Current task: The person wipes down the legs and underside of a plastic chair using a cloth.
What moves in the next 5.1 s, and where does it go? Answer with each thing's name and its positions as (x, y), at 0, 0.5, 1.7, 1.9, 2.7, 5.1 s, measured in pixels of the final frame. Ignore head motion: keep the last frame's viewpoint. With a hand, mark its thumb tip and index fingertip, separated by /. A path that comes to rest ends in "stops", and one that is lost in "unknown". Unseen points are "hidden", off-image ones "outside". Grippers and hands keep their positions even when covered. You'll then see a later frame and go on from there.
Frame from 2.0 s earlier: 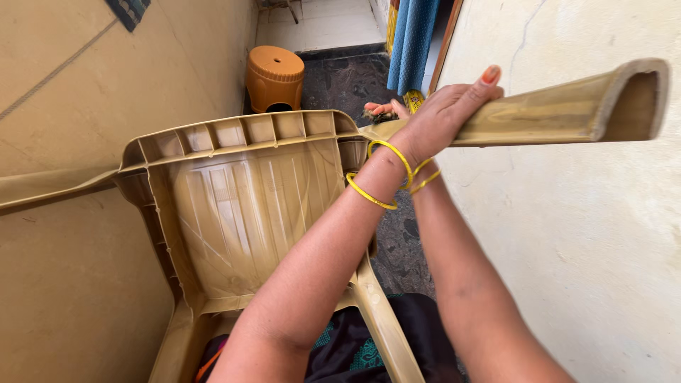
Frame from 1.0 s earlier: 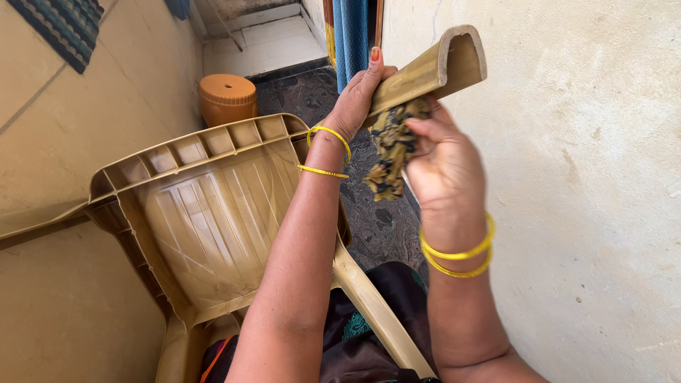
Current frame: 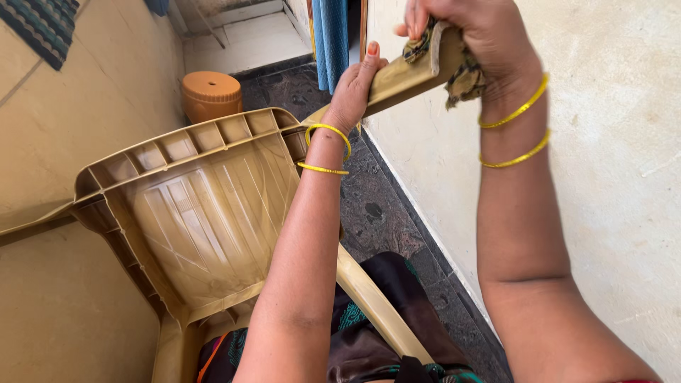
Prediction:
yellow and black patterned cloth: (452, 62) (419, 127) (439, 87) (431, 85) (441, 45) (468, 57)
tan plastic chair: (208, 223) (208, 225) (212, 231) (210, 230) (219, 218) (243, 211)
left hand: (371, 48)/(390, 69) (369, 50)/(389, 72) (371, 53)/(389, 81) (369, 54)/(388, 85) (370, 54)/(388, 78) (444, 9)/(434, 35)
right hand: (412, 6)/(415, 38) (416, 133)/(444, 95) (453, 69)/(441, 73) (440, 74)/(435, 67) outside/(431, 2) (449, 26)/(441, 25)

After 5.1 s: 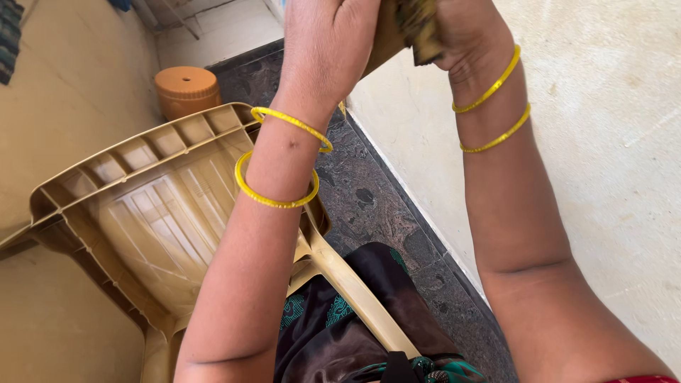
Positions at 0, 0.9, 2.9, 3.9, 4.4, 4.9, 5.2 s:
yellow and black patterned cloth: (420, 27) (320, 132) (395, 44) (383, 26) (439, 78) (391, 80) (388, 82)
tan plastic chair: (170, 229) (137, 194) (163, 239) (173, 237) (180, 240) (174, 237) (173, 244)
left hand: outside/(366, 7) (320, 11)/(359, 37) (320, 22)/(351, 31) (322, 23)/(353, 33) (321, 28)/(353, 39) (323, 28)/(342, 33) (321, 30)/(348, 33)
right hand: outside (333, 117)/(322, 113) outside/(402, 3) (391, 74)/(382, 31) (441, 33)/(434, 46) (369, 26)/(362, 30) (417, 33)/(396, 46)

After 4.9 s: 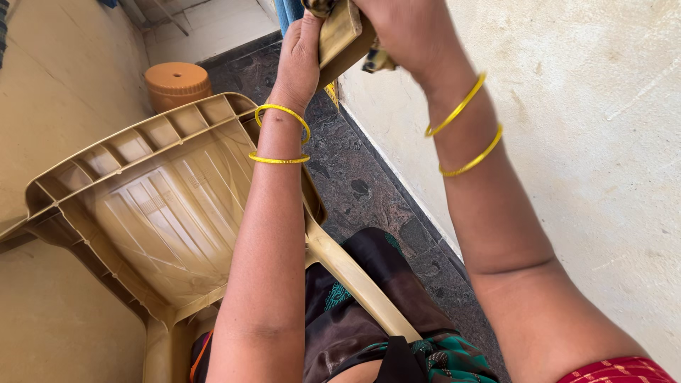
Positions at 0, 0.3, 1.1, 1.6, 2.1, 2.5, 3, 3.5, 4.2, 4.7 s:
yellow and black patterned cloth: (375, 55) (373, 60) (369, 104) (320, 76) (333, 4) outside outside outside (358, 76) (328, 22)
tan plastic chair: (168, 215) (167, 218) (185, 212) (185, 212) (201, 192) (192, 196) (187, 191) (178, 193) (186, 218) (177, 222)
left hand: (309, 13)/(328, 19) (306, 12)/(333, 17) (369, 138)/(360, 122) (235, 62)/(230, 50) (321, 4)/outside (319, 23)/outside (341, 9)/outside (343, 39)/outside (313, 98)/(306, 82) (290, 2)/(333, 4)
right hand: (351, 0)/(344, 6) (399, 9)/(379, 24) (410, 81)/(389, 66) (380, 100)/(373, 89) (329, 80)/(349, 28) (347, 58)/(340, 18) outside outside (372, 77)/(381, 43) (325, 54)/(336, 2)

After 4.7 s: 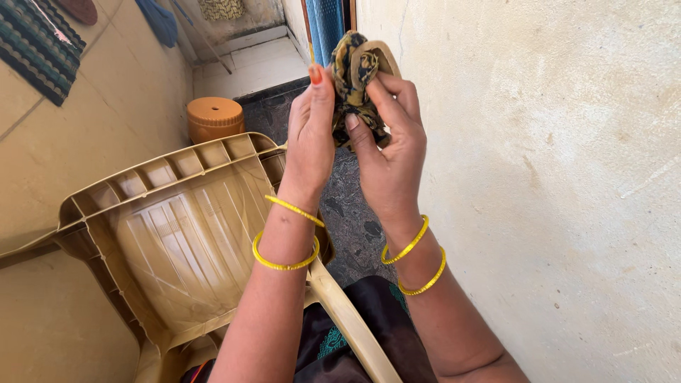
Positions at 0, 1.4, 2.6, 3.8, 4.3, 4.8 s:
yellow and black patterned cloth: (353, 90) (367, 104) (315, 131) (368, 85) (420, 197) (339, 129)
tan plastic chair: (198, 247) (209, 245) (203, 237) (216, 246) (216, 246) (201, 239)
left hand: (322, 74)/(360, 75) (333, 63)/(377, 47) (303, 132)/(305, 115) (332, 133)/(279, 82) (460, 298)/(429, 224) (312, 116)/(304, 103)
right hand: (348, 115)/(361, 77) (357, 123)/(398, 49) (340, 158)/(342, 120) (471, 86)/(471, 35) (451, 180)/(460, 151) (393, 97)/(362, 86)

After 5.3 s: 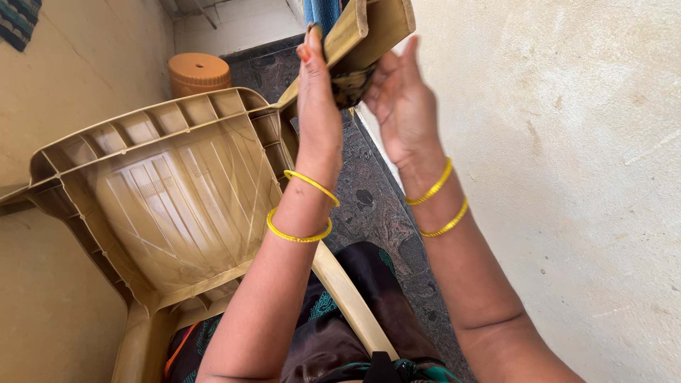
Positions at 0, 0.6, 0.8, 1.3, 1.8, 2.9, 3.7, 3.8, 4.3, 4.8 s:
yellow and black patterned cloth: (349, 85) (393, 66) (372, 85) (279, 117) (302, 92) (360, 30) outside outside outside outside
tan plastic chair: (176, 207) (178, 212) (180, 203) (180, 203) (185, 195) (156, 218) (51, 292) (51, 292) outside outside
left hand: (308, 55)/(313, 27) (345, 51)/outside (334, 109)/(285, 63) (261, 114)/(197, 90) (289, 85)/(293, 74) (349, 58)/(345, 10) outside outside outside outside
right hand: (407, 48)/(376, 35) (443, 34)/outside (442, 85)/(459, 46) (331, 150)/(333, 124) (288, 129)/(301, 94) (357, 98)/(372, 25) outside outside outside outside

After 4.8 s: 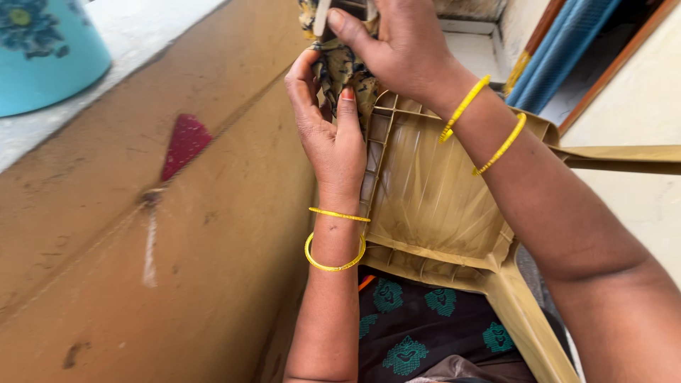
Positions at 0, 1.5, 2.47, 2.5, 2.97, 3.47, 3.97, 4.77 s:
yellow and black patterned cloth: (340, 69) (355, 117) (347, 99) (348, 88) (273, 84) (256, 56) (241, 51) (257, 64)
tan plastic chair: (436, 191) (445, 192) (430, 191) (430, 191) (426, 205) (441, 197) (462, 211) (462, 196)
left hand: (346, 92)/(310, 51) (301, 81)/(309, 53) (295, 133)/(278, 112) (296, 129)/(274, 111) (322, 140)/(277, 98) (258, 69)/(235, 36) (284, 48)/(284, 31) (263, 82)/(241, 53)
right hand: (333, 23)/(342, 7) (361, 84)/(355, 78) (414, 71)/(421, 66) (418, 58)/(428, 54) (284, 24)/(266, 1) (294, 44)/(296, 33) (267, 50)/(277, 45) (242, 24)/(234, 44)

